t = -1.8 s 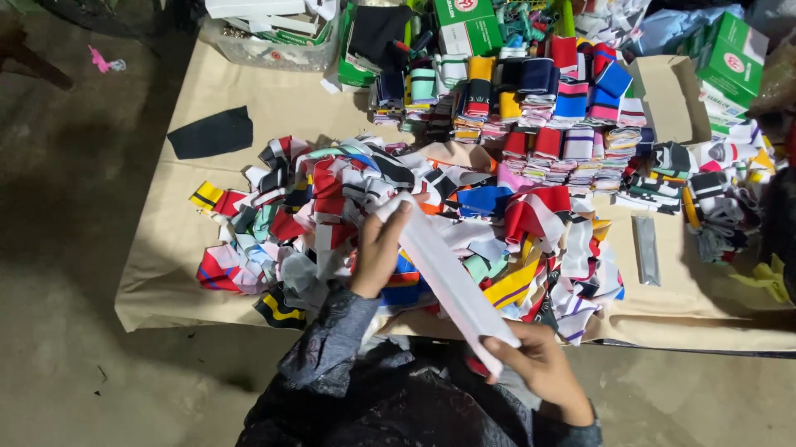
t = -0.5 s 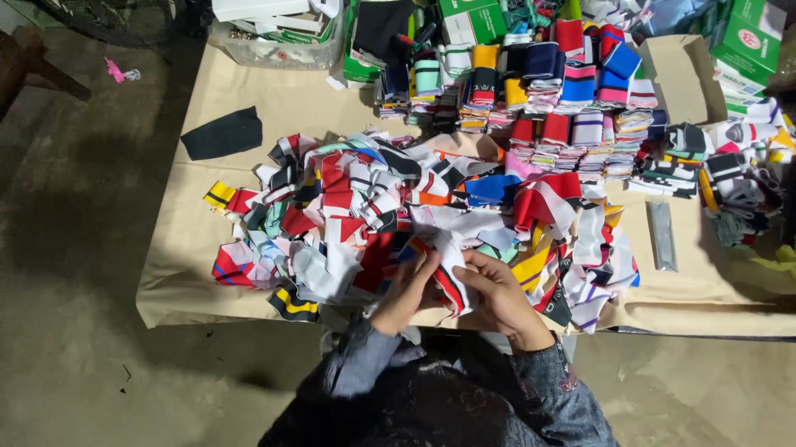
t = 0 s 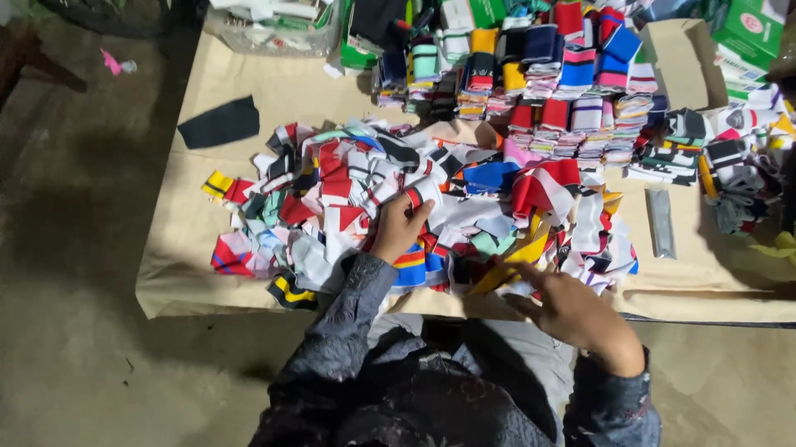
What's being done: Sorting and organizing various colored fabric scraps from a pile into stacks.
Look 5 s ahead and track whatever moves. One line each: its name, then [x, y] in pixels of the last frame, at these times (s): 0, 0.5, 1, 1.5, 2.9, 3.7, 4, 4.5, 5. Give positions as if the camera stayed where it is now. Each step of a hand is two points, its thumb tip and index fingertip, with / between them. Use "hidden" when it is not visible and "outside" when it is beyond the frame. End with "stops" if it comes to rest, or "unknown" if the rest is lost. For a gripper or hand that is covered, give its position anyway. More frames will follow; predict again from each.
white fabric strip with red and black stripes: [424, 195] [424, 198] [419, 195] [441, 210] [438, 242] [440, 241] [441, 241] [436, 245] [436, 246]
left hand: [435, 201]/[421, 218] [432, 209]/[424, 217] [424, 202]/[421, 210] [443, 206]/[443, 195] [450, 256]/[458, 266] [449, 278]/[454, 276] [444, 272]/[451, 271] [465, 299]/[470, 288] [470, 312]/[463, 294]
right hand: [525, 293]/[526, 271] [505, 215]/[514, 185] [488, 228]/[483, 223] [527, 238]/[535, 207] [451, 255]/[456, 264] [456, 292]/[450, 275] [470, 281]/[470, 280] [468, 289]/[466, 287] [469, 295]/[463, 300]

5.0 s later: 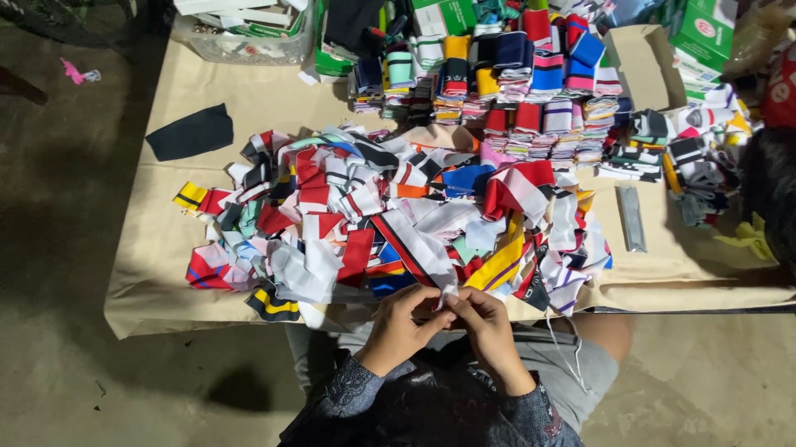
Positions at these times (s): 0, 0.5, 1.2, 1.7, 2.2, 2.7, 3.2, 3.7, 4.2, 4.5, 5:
white fabric strip with red and black stripes: [417, 251] [415, 252] [420, 250] [418, 255] [416, 253] [419, 254] [475, 337] [470, 313] [472, 308] [472, 307] [426, 290]
left hand: [452, 316]/[445, 298] [437, 297]/[441, 298] [418, 266]/[416, 267] [416, 265]/[417, 269] [415, 268]/[412, 271] [451, 287]/[453, 282] [472, 305]/[479, 303] [470, 307]/[475, 304] [470, 309]/[475, 310] [469, 309]/[472, 310] [384, 249]/[386, 241]
right hand: [451, 298]/[445, 303] [461, 300]/[457, 300] [561, 314]/[565, 280] [652, 321]/[681, 270] [623, 230]/[634, 201] [539, 276]/[561, 235] [543, 301]/[534, 272] [542, 269]/[552, 268] [509, 281]/[517, 244] [511, 295]/[512, 269] [459, 322]/[453, 313]

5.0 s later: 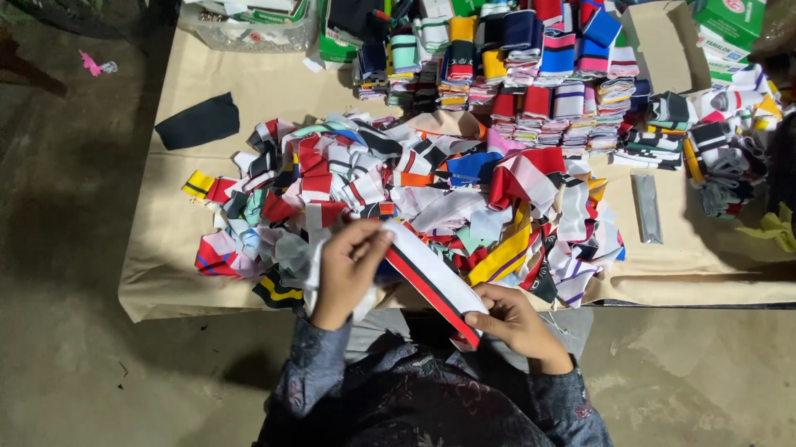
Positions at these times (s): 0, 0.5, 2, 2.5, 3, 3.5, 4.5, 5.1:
white fabric strip with red and black stripes: [430, 281] [434, 268] [453, 259] [460, 253] [474, 245] [454, 271] [444, 279] [453, 312]
left hand: [387, 239]/[389, 231] [358, 236]/[365, 232] [389, 251]/[388, 247] [393, 239]/[392, 230] [404, 236]/[402, 228] [449, 266]/[444, 255] [458, 287]/[450, 276] [442, 291]/[453, 289]
right hand: [464, 314]/[458, 304] [483, 286]/[483, 290] [521, 256]/[522, 257] [536, 249]/[534, 250] [552, 240]/[554, 238] [463, 269]/[465, 260] [452, 280]/[449, 267] [444, 318]/[448, 309]

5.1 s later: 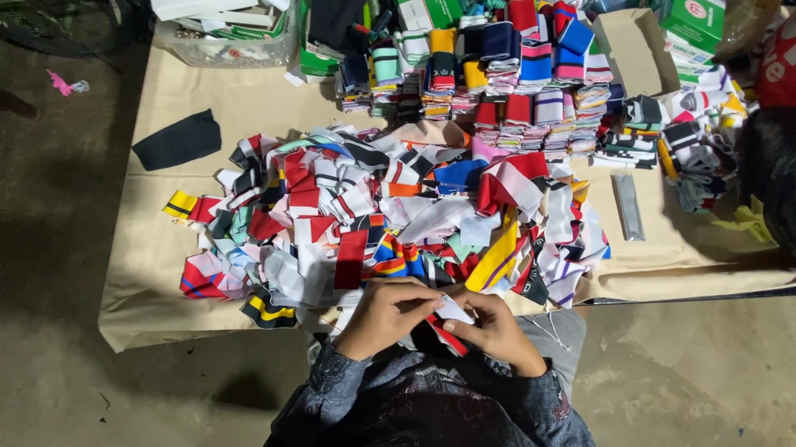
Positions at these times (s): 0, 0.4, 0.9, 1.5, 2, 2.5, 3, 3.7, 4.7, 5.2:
white fabric strip with red and black stripes: [449, 320] [438, 305] [417, 165] [426, 171] [423, 172] [427, 170] [431, 175] [404, 179] [423, 168] [421, 164]
left hand: [437, 300]/[448, 297] [417, 279]/[421, 272] [384, 165]/[386, 162] [391, 168]/[389, 167] [390, 171]/[388, 168] [393, 168]/[389, 163] [404, 180]/[399, 174] [408, 180]/[402, 173] [410, 171]/[409, 161] [411, 170]/[410, 161]
right hand: [440, 326]/[443, 317] [446, 318]/[443, 313] [443, 165]/[447, 176] [457, 162]/[456, 163] [456, 162]/[455, 163] [460, 159]/[460, 160] [460, 154]/[462, 152] [413, 178]/[408, 174] [431, 172]/[433, 161] [431, 165]/[434, 155]

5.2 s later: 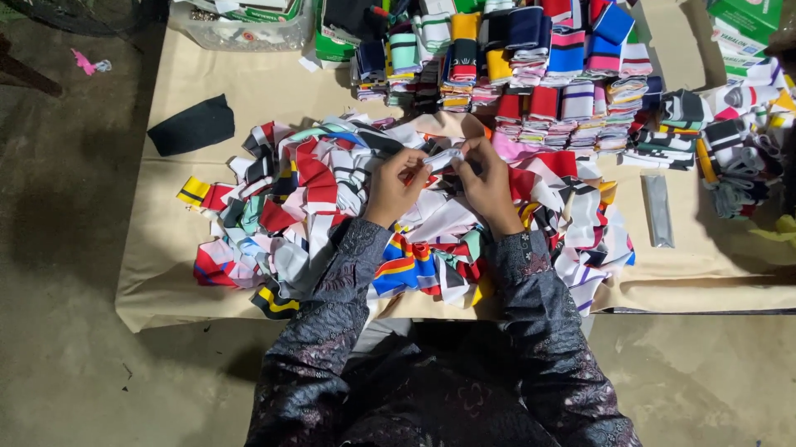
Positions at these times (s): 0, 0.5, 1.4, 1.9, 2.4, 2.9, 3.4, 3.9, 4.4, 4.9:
white fabric strip with red and black stripes: [442, 160] [442, 162] [441, 156] [458, 185] [451, 179] [455, 183] [454, 181] [458, 184] [465, 202] [466, 201]
left hand: [431, 167]/[430, 157] [430, 162]/[428, 150] [431, 163]/[422, 141] [454, 191]/[452, 182] [442, 184]/[440, 179] [449, 195]/[445, 186] [450, 192]/[446, 185] [450, 199]/[442, 178] [465, 211]/[474, 199] [462, 207]/[476, 199]
right hand: [452, 162]/[456, 152] [455, 159]/[455, 148] [460, 151]/[456, 151] [462, 176]/[457, 178] [447, 194]/[448, 188] [450, 196]/[450, 188] [453, 195]/[452, 191] [462, 189]/[460, 189] [474, 190]/[476, 165] [473, 192]/[473, 166]

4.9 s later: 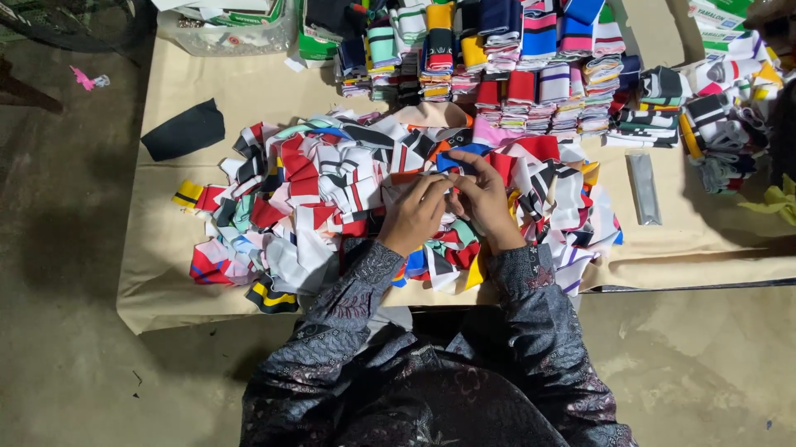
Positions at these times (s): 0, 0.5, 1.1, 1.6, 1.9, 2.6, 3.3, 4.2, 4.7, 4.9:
white fabric strip with red and black stripes: [446, 186] [436, 183] [442, 189] [442, 188] [438, 196] [429, 186] [381, 169] [345, 44] stops
left hand: [442, 192]/[455, 183] [434, 186]/[438, 176] [440, 178]/[447, 173] [434, 170]/[442, 160] [436, 177]/[447, 173] [420, 190]/[419, 178] [369, 169]/[367, 164] [342, 34]/[334, 36] [342, 41]/[339, 38] [342, 42]/[339, 42]
right hand: [453, 177]/[452, 151] [456, 183]/[444, 166] [447, 179]/[447, 179] [455, 174]/[453, 175] [441, 186]/[442, 183] [438, 188]/[437, 180] [383, 170]/[386, 172] [373, 149]/[363, 152] [369, 152]/[362, 151] [367, 154]/[362, 152]

